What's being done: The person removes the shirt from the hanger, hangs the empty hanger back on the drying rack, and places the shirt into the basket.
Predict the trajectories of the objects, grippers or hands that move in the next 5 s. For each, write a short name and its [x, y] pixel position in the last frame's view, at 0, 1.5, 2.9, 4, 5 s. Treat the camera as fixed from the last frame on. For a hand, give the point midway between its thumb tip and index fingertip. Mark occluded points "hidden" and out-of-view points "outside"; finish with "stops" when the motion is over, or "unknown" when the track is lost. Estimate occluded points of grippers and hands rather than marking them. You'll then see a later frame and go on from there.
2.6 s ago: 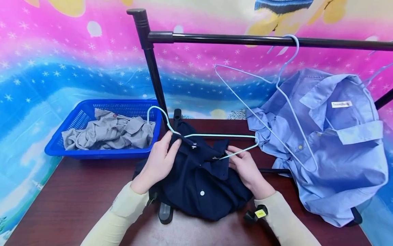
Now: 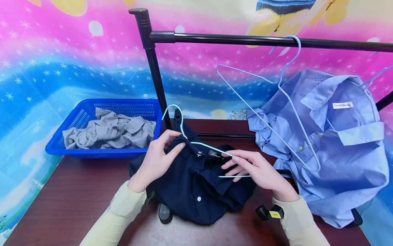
pale turquoise wire hanger: [198, 152] [212, 155] [247, 149] [252, 142] [282, 145]
left hand: [185, 141] [195, 149] [182, 142] [177, 141] [179, 143]
right hand: [231, 157] [215, 139] [241, 140] [241, 141] [273, 122]

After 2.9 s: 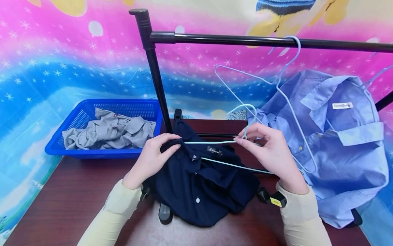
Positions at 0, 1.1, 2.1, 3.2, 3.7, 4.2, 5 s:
pale turquoise wire hanger: [247, 149] [252, 143] [282, 145] [295, 134] [298, 132] [300, 130] [316, 118]
left hand: [182, 142] [177, 142] [179, 143] [186, 124] [197, 91] [211, 55] [214, 34]
right hand: [241, 141] [241, 141] [273, 122] [300, 110] [305, 109] [306, 107] [325, 90]

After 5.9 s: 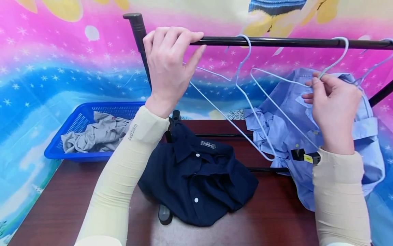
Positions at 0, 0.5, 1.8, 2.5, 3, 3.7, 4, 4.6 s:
left hand: [207, 36] [207, 36] [201, 70] [195, 104] [197, 124] [198, 156] [195, 166] [194, 174]
right hand: [316, 74] [319, 75] [284, 99] [269, 111] [253, 123] [223, 149] [212, 163] [202, 172]

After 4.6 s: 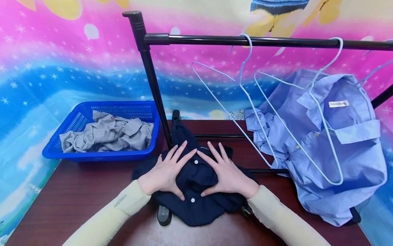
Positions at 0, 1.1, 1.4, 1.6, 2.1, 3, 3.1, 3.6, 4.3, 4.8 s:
navy blue shirt: [195, 180] [196, 177] [197, 170] [198, 167] [198, 163] [173, 155] [168, 154] [141, 137] [106, 107] [109, 117]
left hand: [193, 175] [189, 161] [194, 159] [195, 169] [189, 155] [166, 139] [161, 137] [133, 118] [89, 78] [95, 93]
right hand: [202, 173] [204, 167] [207, 158] [211, 154] [210, 153] [185, 146] [181, 144] [157, 129] [123, 100] [121, 112]

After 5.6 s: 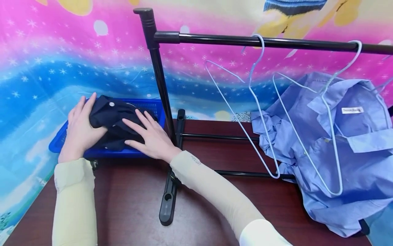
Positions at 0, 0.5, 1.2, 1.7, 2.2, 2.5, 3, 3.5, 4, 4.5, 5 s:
left hand: [103, 109] [116, 113] [115, 123] [110, 113] [109, 100] [116, 97] [135, 104] [157, 116] [174, 119] [189, 99] [211, 67]
right hand: [126, 130] [127, 130] [127, 136] [129, 132] [133, 132] [141, 138] [157, 139] [175, 144] [188, 142] [199, 140] [209, 137]

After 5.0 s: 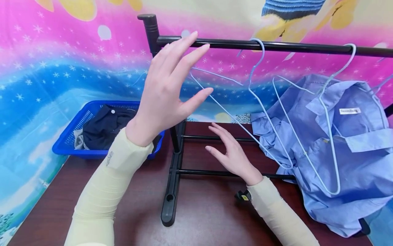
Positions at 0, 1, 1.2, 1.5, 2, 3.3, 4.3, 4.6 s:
left hand: [211, 69] [226, 39] stops
right hand: [210, 138] [238, 134] [243, 135] [253, 136] [269, 135] [311, 127] [354, 111] [371, 105]

